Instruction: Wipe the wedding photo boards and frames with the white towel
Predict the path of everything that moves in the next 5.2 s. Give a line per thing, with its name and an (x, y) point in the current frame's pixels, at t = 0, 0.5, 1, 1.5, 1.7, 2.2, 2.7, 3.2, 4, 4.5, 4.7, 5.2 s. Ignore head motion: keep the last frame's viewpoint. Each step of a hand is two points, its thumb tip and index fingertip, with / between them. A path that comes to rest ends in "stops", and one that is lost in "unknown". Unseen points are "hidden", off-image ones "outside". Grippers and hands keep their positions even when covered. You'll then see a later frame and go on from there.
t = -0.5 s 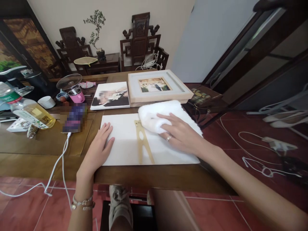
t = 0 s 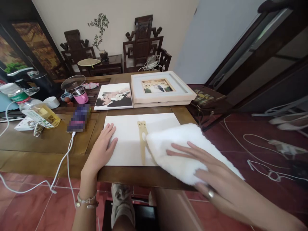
white towel: (185, 153) (167, 118) (192, 170) (162, 115) (158, 123) (155, 151) (145, 123) (142, 141) (144, 160) (134, 133) (132, 154) (140, 123)
right hand: (192, 178)/(194, 188) (166, 129)/(165, 135) (206, 202)/(202, 209) (155, 124)/(154, 129) (155, 134)/(149, 136) (161, 176)/(151, 178) (140, 140)/(132, 138) (145, 166)/(133, 164) (137, 192)/(129, 188) (124, 155)/(116, 152) (126, 184)/(117, 181) (137, 135)/(132, 136)

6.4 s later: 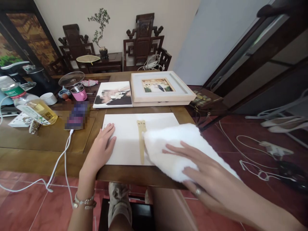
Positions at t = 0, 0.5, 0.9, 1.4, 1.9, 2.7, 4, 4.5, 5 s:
white towel: (183, 151) (166, 114) (178, 137) (175, 131) (171, 118) (166, 120) (167, 127) (166, 135) (157, 141)
right hand: (184, 174)/(184, 183) (164, 124)/(167, 129) (181, 157)/(185, 165) (180, 149)/(187, 156) (167, 128)/(173, 134) (165, 132)/(169, 138) (161, 137)/(162, 143) (161, 151)/(158, 156) (161, 162)/(151, 161)

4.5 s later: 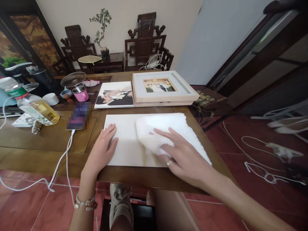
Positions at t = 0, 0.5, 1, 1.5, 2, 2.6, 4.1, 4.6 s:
white towel: (168, 136) (159, 142) (150, 118) (152, 158) (144, 119) (147, 153) (128, 117) (155, 115)
right hand: (163, 152)/(160, 157) (163, 164)/(152, 162) (145, 128)/(140, 131) (153, 190)/(142, 188) (138, 133)/(133, 131) (146, 183)/(136, 180) (116, 125)/(117, 130) (149, 116)/(154, 123)

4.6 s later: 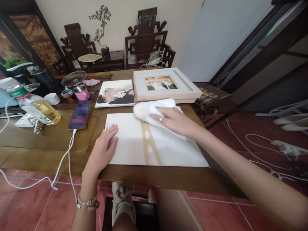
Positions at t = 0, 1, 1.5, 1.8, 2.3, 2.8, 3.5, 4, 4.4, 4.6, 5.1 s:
white towel: (156, 114) (169, 118) (178, 123) (188, 147) (171, 114) (171, 116) (171, 120) (177, 136) (176, 141) (167, 123) (167, 122)
right hand: (150, 114)/(156, 122) (168, 128)/(185, 133) (177, 131)/(194, 140) (198, 167)/(199, 170) (170, 115)/(173, 122) unknown

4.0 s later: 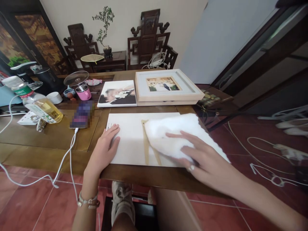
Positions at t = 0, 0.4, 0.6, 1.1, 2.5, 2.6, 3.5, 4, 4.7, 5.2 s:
white towel: (179, 137) (178, 141) (169, 124) (169, 123) (163, 161) (160, 167) (149, 146) (147, 130) (152, 159) (146, 121)
right hand: (178, 155)/(181, 164) (181, 160)/(185, 167) (166, 136)/(176, 143) (165, 136)/(168, 142) (160, 185)/(153, 190) (162, 196)/(153, 199) (145, 172)/(139, 173) (143, 148)/(137, 148) (142, 186)/(137, 189) (137, 136)/(131, 135)

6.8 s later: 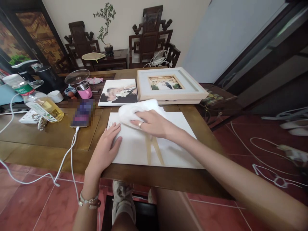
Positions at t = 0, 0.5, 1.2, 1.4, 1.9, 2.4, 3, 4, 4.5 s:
white towel: (140, 113) (188, 144) (175, 122) (179, 114) (195, 161) (180, 116) (192, 147) (173, 112) (189, 153)
right hand: (133, 120)/(138, 127) (186, 159)/(195, 168) (170, 133)/(184, 140) (173, 121)/(189, 127) (202, 190)/(210, 201) (177, 126)/(197, 131) (195, 169)/(205, 180) (168, 117)/(185, 121) (194, 178)/(200, 188)

